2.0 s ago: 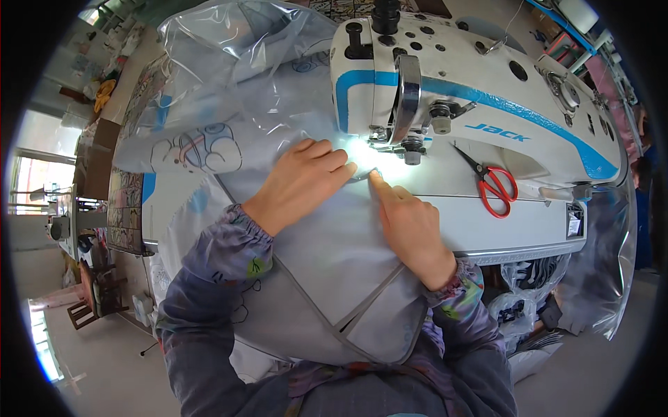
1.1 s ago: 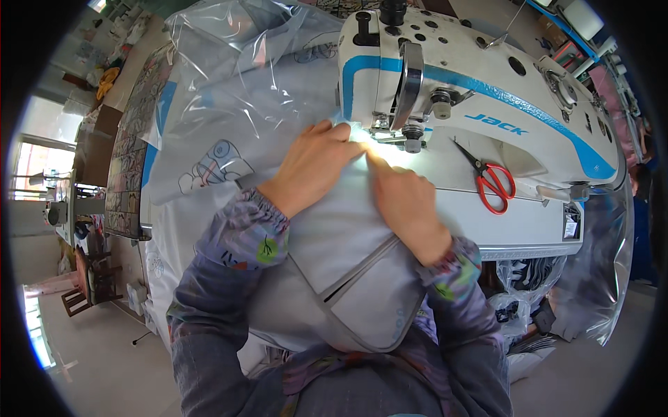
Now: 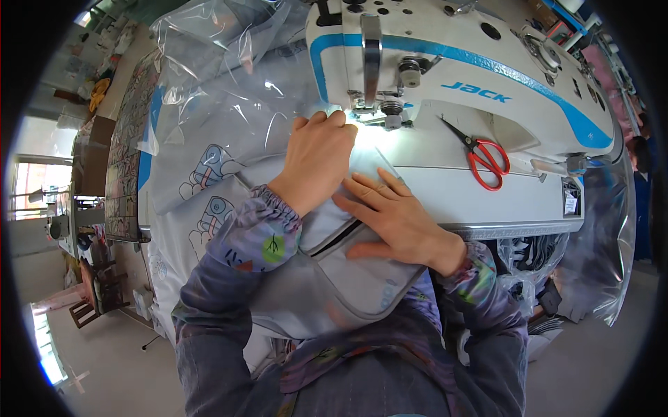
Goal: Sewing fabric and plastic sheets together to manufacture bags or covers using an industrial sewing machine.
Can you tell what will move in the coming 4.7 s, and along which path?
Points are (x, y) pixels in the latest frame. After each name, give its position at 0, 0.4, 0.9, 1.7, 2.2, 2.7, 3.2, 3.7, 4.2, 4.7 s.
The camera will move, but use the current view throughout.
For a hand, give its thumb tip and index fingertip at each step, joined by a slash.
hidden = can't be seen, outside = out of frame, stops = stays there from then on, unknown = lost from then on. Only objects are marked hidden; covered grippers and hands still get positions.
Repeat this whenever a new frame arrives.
gray printed fabric and clear plastic cover: (261, 167) (256, 161) (252, 155) (226, 141) (223, 133) (231, 142) (232, 149) (232, 143) (212, 140) (211, 146)
left hand: (341, 149)/(343, 145) (349, 154)/(348, 148) (344, 149)/(348, 138) (251, 215)/(268, 179) (225, 202)/(227, 182) (271, 248)/(263, 246) (324, 204)/(336, 167) (350, 192)/(355, 154) (324, 177)/(332, 160) (411, 261)/(422, 249)
right hand: (351, 250)/(341, 204) (321, 219)/(322, 188) (306, 189)/(305, 161) (245, 145)/(257, 136) (253, 180)/(238, 142) (307, 266)/(292, 234) (334, 284)/(329, 248) (343, 259)/(350, 214) (461, 291)/(457, 292) (468, 300)/(466, 300)

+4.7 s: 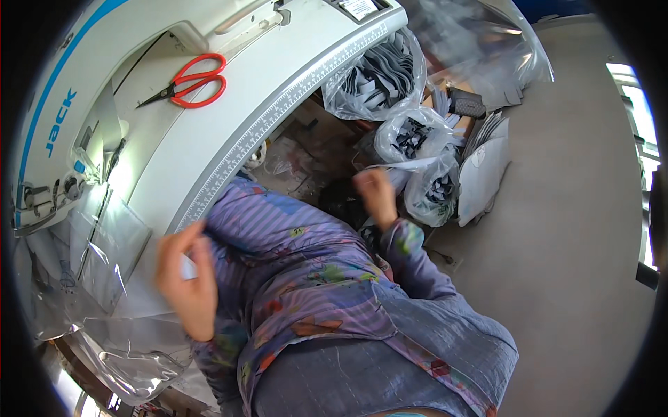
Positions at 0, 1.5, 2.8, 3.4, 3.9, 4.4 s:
gray printed fabric and clear plastic cover: (89, 281) (89, 281) (108, 283) stops
gray fabric strap: (402, 165) (142, 198) hidden hidden hidden hidden
left hand: (202, 239)/(199, 221) (92, 233)/(89, 230) (145, 222)/(125, 213) (119, 222)/(112, 214) (109, 220)/(99, 209) (132, 218)/(125, 215)
right hand: (366, 181)/(366, 183) (120, 231)/(127, 234) (126, 175)/(136, 171) (124, 178)/(134, 165) (121, 178)/(135, 166) (126, 178)/(137, 173)

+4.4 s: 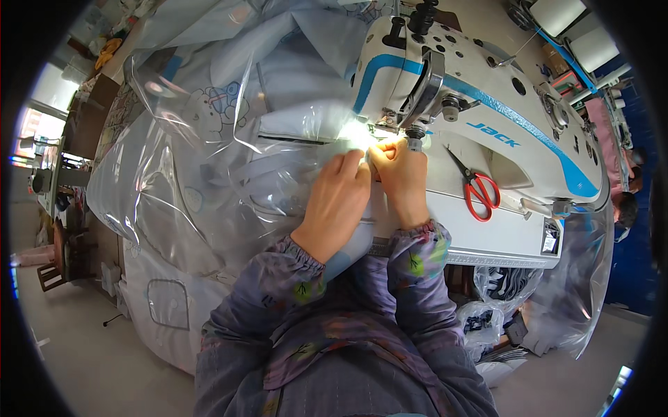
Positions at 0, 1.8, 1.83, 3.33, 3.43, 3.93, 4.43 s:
gray printed fabric and clear plastic cover: (230, 146) (235, 143) (235, 144) (242, 163) (244, 167) (245, 182) (239, 176)
left hand: (361, 185)/(359, 177) (333, 199)/(339, 187) (321, 209)/(325, 197) (315, 229)/(325, 200) (283, 251)/(288, 220) (315, 297)/(319, 284) (329, 273)/(343, 249)
right hand: (374, 151)/(380, 159) (392, 221)/(388, 190) (380, 247)/(373, 212) (324, 295)/(332, 250) (322, 292)/(331, 245) (330, 324)/(331, 280) (331, 322)/(336, 272)

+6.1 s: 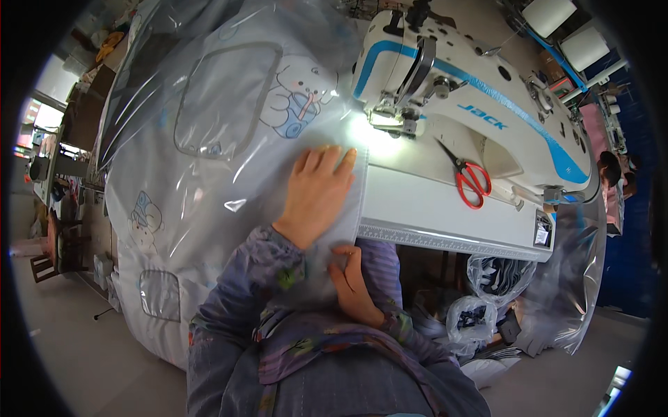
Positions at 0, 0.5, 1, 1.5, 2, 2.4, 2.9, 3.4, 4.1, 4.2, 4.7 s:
gray printed fabric and clear plastic cover: (235, 146) (246, 218) (244, 215) (257, 142) (263, 155) (255, 165) (218, 144) (226, 148) (232, 149) (232, 149) (184, 129)
gray fabric strap loop: hidden hidden hidden hidden (515, 287) (531, 258) (360, 152) (278, 166) (284, 152) (285, 150) hidden
left hand: (345, 179)/(349, 153) (229, 271)/(225, 267) (253, 292)/(252, 298) (257, 263)/(255, 273) (343, 243)/(351, 225) (331, 226)/(335, 211) (344, 187)/(348, 181) (351, 183)/(356, 170) (361, 176)/(366, 154) (362, 173)/(365, 152) (358, 199)/(359, 187)
right hand: (332, 268)/(334, 254) (332, 297)/(337, 301) (330, 310)/(339, 309) (494, 274)/(491, 276) (516, 281)/(514, 283) (526, 256)/(525, 256) (332, 163)/(336, 165) (371, 163)/(370, 167) (341, 258)/(349, 223) (343, 255)/(352, 219) (360, 242)/(361, 231)

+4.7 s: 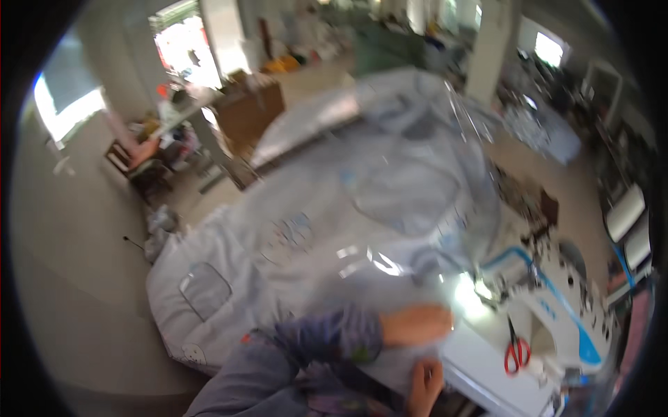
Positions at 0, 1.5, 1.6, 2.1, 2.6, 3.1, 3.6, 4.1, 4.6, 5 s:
gray printed fabric and clear plastic cover: (360, 214) (407, 237) (409, 233) (414, 221) (421, 206) (426, 194) (402, 209) (399, 251) (403, 261) (353, 255)
left hand: (436, 335)/(441, 328) (396, 358)/(416, 354) (402, 353)/(421, 349) (424, 322)/(439, 320) (445, 294)/(454, 293) (418, 247)/(444, 243) (347, 271)/(353, 269) (364, 205)/(347, 197) (332, 253)/(325, 236) (180, 252)/(171, 239)
right hand: (417, 366)/(423, 359) (456, 318)/(467, 299) (455, 318)/(467, 300) (458, 318)/(466, 300) (464, 314)/(465, 299) (472, 318)/(473, 307) (353, 333)/(360, 306) (418, 415)/(424, 396) (416, 408)/(428, 388) (364, 371)/(360, 358)

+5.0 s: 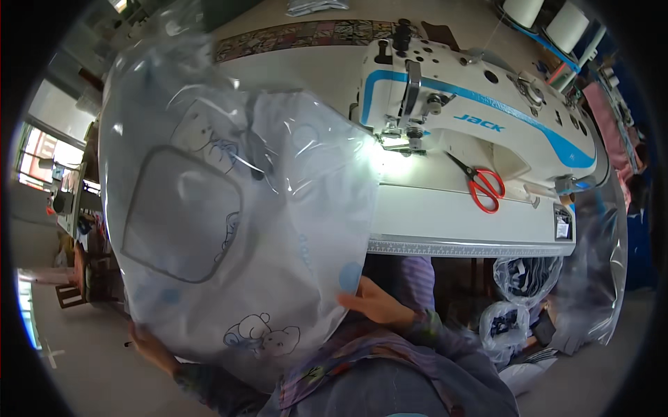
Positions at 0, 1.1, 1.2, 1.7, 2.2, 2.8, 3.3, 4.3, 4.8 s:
gray printed fabric and clear plastic cover: (240, 203) (251, 191) (248, 190) (247, 185) (246, 174) (250, 165) (248, 155) (257, 133) (247, 120)
left hand: (139, 323)/(128, 320) (389, 196)/(384, 167) (391, 208)/(385, 173) (391, 215)/(386, 170) (390, 221)/(384, 170) (387, 217)/(382, 166) (372, 242)/(376, 202) (267, 240)/(278, 229) (269, 197)/(277, 186)
right hand: (335, 300)/(325, 289) (354, 314)/(346, 303) (351, 321)/(342, 309) (349, 321)/(340, 305) (353, 321)/(344, 300) (354, 309)/(346, 289) (365, 274)/(361, 250) (383, 184)/(382, 163) (382, 180)/(381, 161)

